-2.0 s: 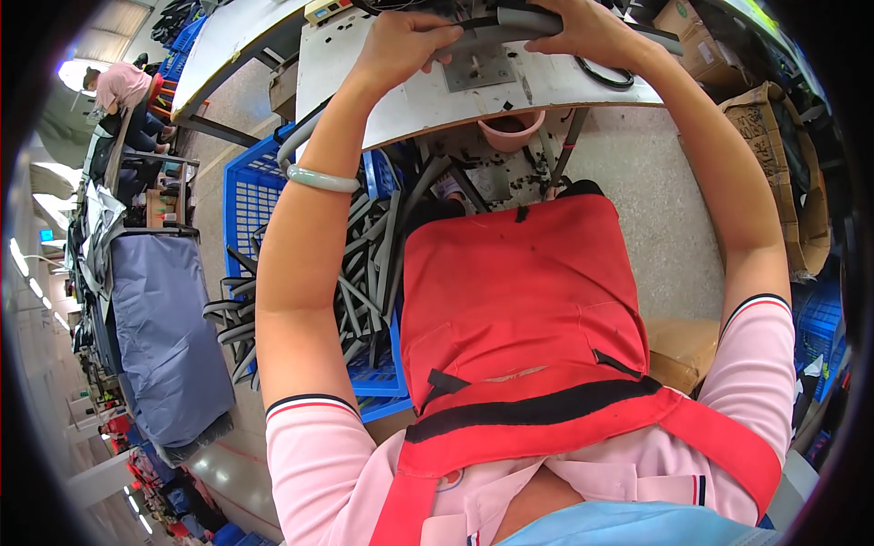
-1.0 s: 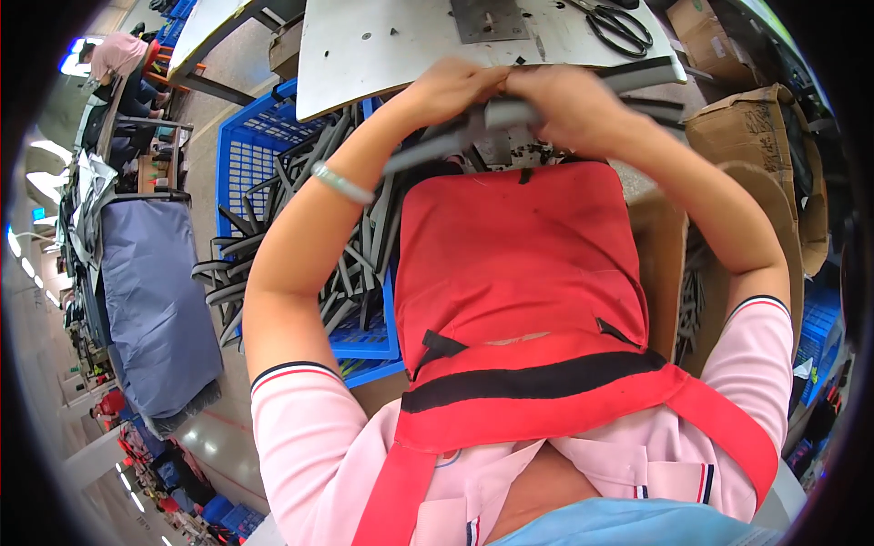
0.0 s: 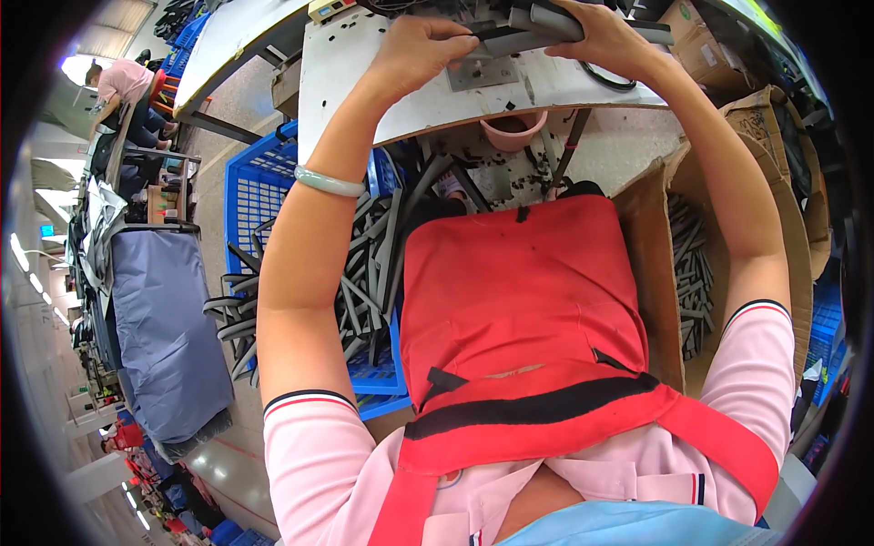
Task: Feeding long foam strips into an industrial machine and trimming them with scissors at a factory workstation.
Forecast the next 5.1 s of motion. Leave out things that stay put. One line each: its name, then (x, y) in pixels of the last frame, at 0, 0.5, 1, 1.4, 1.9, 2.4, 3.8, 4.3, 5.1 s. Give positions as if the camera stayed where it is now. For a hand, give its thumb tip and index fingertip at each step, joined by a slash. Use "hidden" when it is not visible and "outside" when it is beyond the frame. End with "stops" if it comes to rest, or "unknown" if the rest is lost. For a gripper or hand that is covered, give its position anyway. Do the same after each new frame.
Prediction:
black-handled scissors: (601, 74) (601, 74) (601, 74) (601, 74) hidden hidden (564, 239) (545, 231) (561, 312)
bunch of grey foam strips: (563, 26) (558, 26) (556, 23) (735, 151) hidden hidden hidden hidden hidden
grey and black foam strip: hidden hidden hidden (607, 115) (576, 228) (595, 242) (521, 216) (512, 209) (509, 214)
grey and black foam strip: hidden hidden hidden (438, 193) (489, 250) (470, 252) (482, 259) (494, 273) (477, 271)
left hand: (475, 44)/(473, 42) (472, 46)/(465, 44) (477, 46)/(471, 45) (510, 151)/(520, 144) (544, 224)/(551, 222) (516, 229)/(521, 223) (500, 244)/(504, 231) (509, 260)/(511, 254) (494, 249)/(497, 239)
right hand: (552, 55)/(557, 0) (550, 55)/(553, 1) (550, 55)/(552, 2) (696, 136)/(694, 106) (565, 244)/(550, 197) (549, 215)/(534, 212) (551, 234)/(554, 232) (520, 238)/(538, 236) (565, 347)/(570, 315)

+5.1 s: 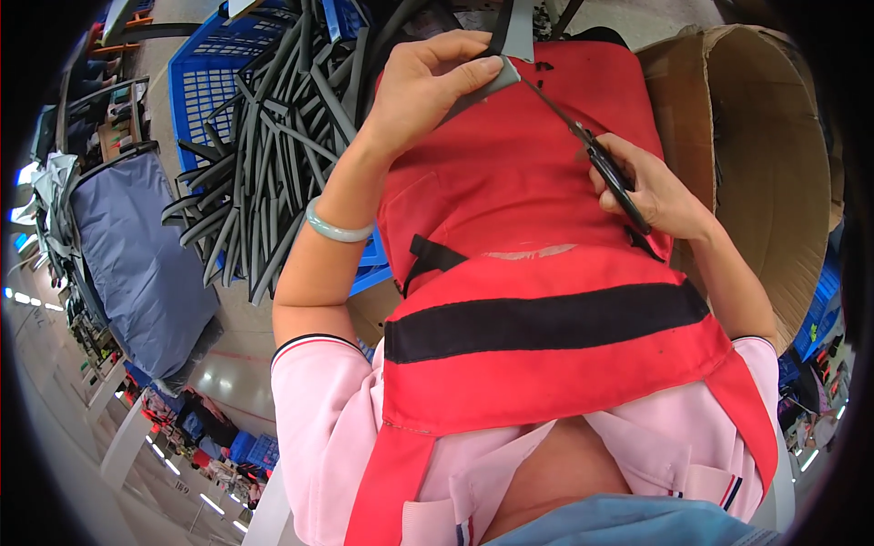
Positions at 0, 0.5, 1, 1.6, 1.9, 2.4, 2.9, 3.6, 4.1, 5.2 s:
black-handled scissors: (597, 153) (585, 145) (570, 133) (564, 129) (563, 131) (618, 85) hidden hidden hidden hidden
grey and black foam strip: (516, 25) (544, 52) hidden hidden hidden hidden hidden hidden hidden hidden
grey and black foam strip: (471, 96) (481, 115) (468, 107) (456, 112) (445, 116) (443, 101) (441, 41) outside outside outside
left hand: (495, 66)/(498, 58) (509, 90)/(518, 85) (505, 81)/(497, 91) (508, 83)/(512, 83) (505, 87)/(510, 87) (490, 74)/(493, 79) (506, 6)/(515, 16) outside unknown
right hand: (593, 204)/(593, 167) (578, 182)/(579, 155) (605, 172)/(565, 162) (586, 162)/(566, 151) (585, 159)/(572, 157) (599, 114)/(592, 111) outside unknown

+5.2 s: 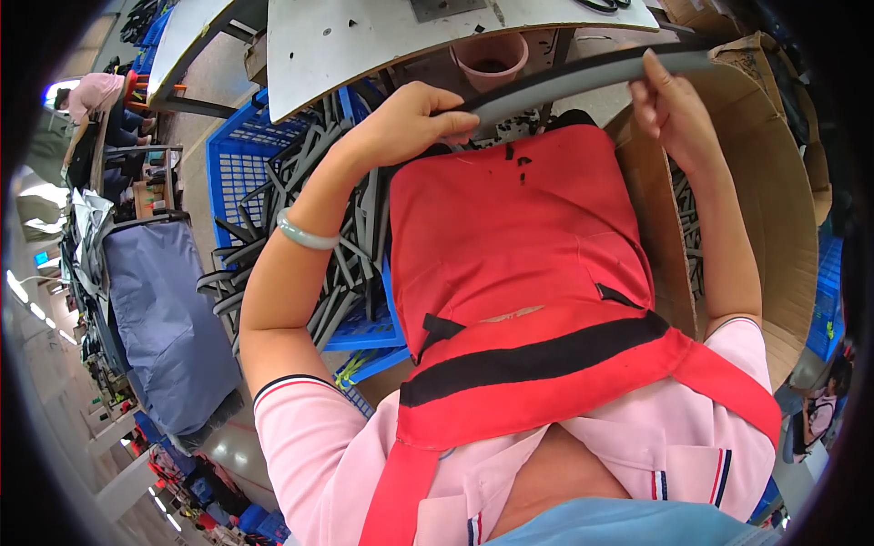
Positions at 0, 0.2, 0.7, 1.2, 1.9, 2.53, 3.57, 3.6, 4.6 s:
grey and black foam strip: (587, 76) (541, 85) (581, 2) outside (511, 48) (567, 39) hidden hidden hidden
left hand: (477, 117)/(464, 132) (503, 117)/(488, 138) (442, 18)/(432, 13) outside outside (467, 64)/(473, 73) outside outside outside
right hand: (640, 67)/(626, 92) (570, 133)/(560, 103) (519, 19)/outside outside (452, 137)/(448, 131) (508, 49)/(505, 35) outside outside outside

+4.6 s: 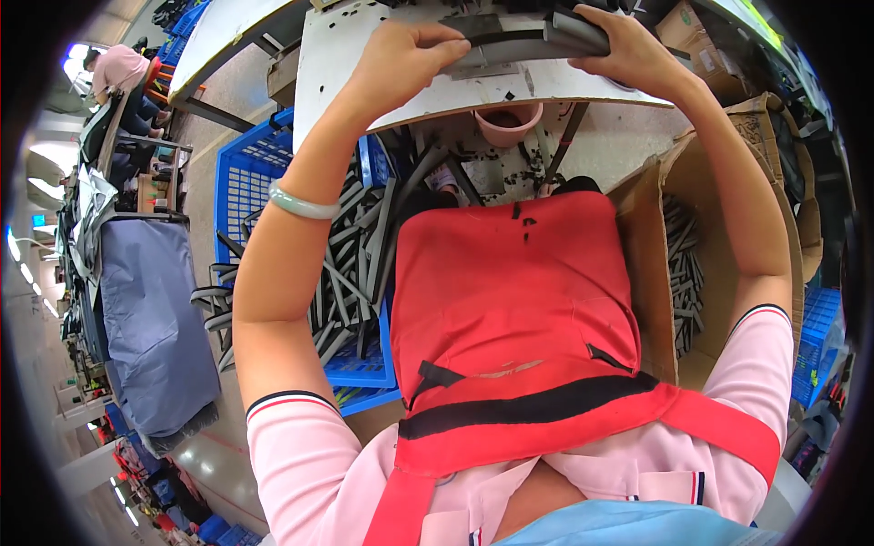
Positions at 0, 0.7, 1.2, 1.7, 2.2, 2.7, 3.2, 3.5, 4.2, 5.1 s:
bunch of grey foam strips: (580, 34) (587, 9) (540, 123) (611, 91) (617, 101) (610, 65) (608, 63) (626, 55) (615, 35) hidden
grey and black foam strip: hidden hidden hidden hidden hidden hidden hidden (459, 86) (394, 80) (476, 128)
left hand: (464, 49)/(460, 49) (470, 12)/(468, 11) (509, 54)/(507, 67) (469, 146)/(477, 117) (492, 152)/(515, 124) (489, 121)/(505, 79) (481, 119)/(494, 97) (474, 70)/(475, 69) (462, 19)/(464, 22) (500, 111)/(502, 112)
right hand: (578, 62)/(575, 15) (577, 33)/outside (440, 186)/(444, 175) (580, 126)/(567, 90) (604, 135)/(600, 92) (597, 104)/(587, 46) (606, 98)/(596, 28) (591, 80)/(603, 15) (568, 35)/outside (623, 66)/(622, 45)

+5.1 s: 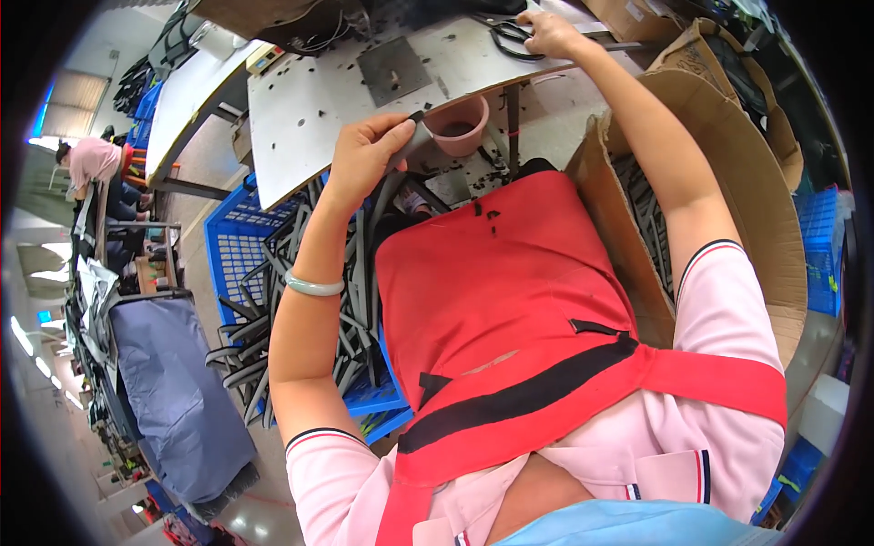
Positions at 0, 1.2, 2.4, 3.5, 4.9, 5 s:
black-handled scissors: (508, 34) (483, 38) (473, 49) stops
grey and black foam strip: (396, 147) (289, 175) (542, 161) (490, 23) (473, 20) (469, 13)
left hand: (410, 125)/(417, 125) (361, 69)/(356, 64) (449, 177)/(447, 160) (378, 58)/(372, 57) (361, 54)/(358, 52) (354, 48)/(355, 51)
right hand: (529, 42)/(523, 23) (496, 45)/(496, 25) (496, 189)/(478, 166) (437, 51)/(416, 21) (423, 45)/(412, 22) (423, 41)/(410, 20)

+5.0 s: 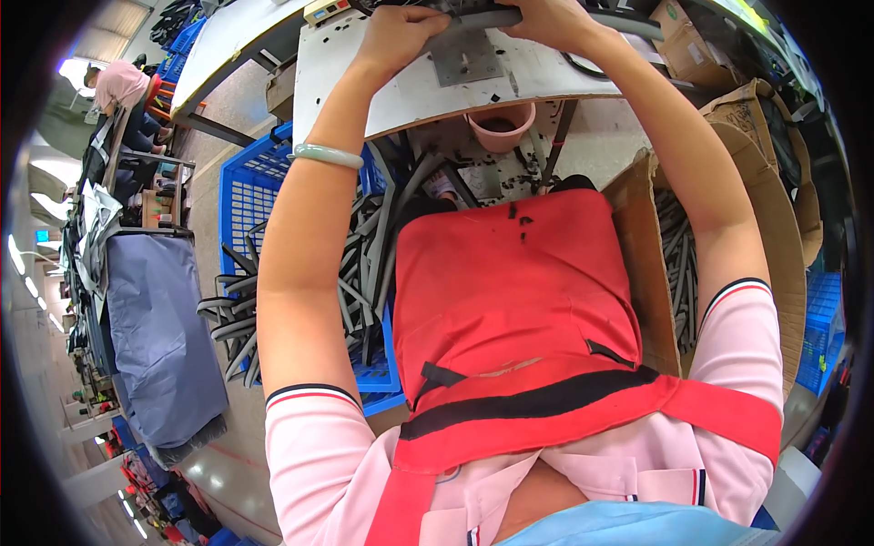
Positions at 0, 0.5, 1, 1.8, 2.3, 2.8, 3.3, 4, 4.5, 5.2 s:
grey and black foam strip: (567, 19) (546, 119) hidden hidden hidden hidden hidden hidden hidden hidden
bunch of grey foam strips: hidden hidden (544, 130) (548, 47) (544, 21) (540, 18) (540, 167) (529, 217) (541, 213) (560, 56)
left hand: (443, 17)/(441, 21) (533, 82)/(526, 91) (475, 144)/(475, 120) (456, 60)/(455, 63) (449, 33)/(453, 33) (451, 26)/(454, 26) (509, 95)/(511, 67) (485, 214)/(507, 190) (468, 244)/(471, 229) (473, 58)/(467, 54)
right hand: (514, 32)/(504, 6) (473, 183)/(474, 175) (525, 144)/(520, 97) (519, 75)/(518, 31) (509, 48)/outside (507, 43)/outside (504, 176)/(483, 143) (497, 237)/(489, 209) (540, 228)/(502, 197) (541, 77)/(543, 39)

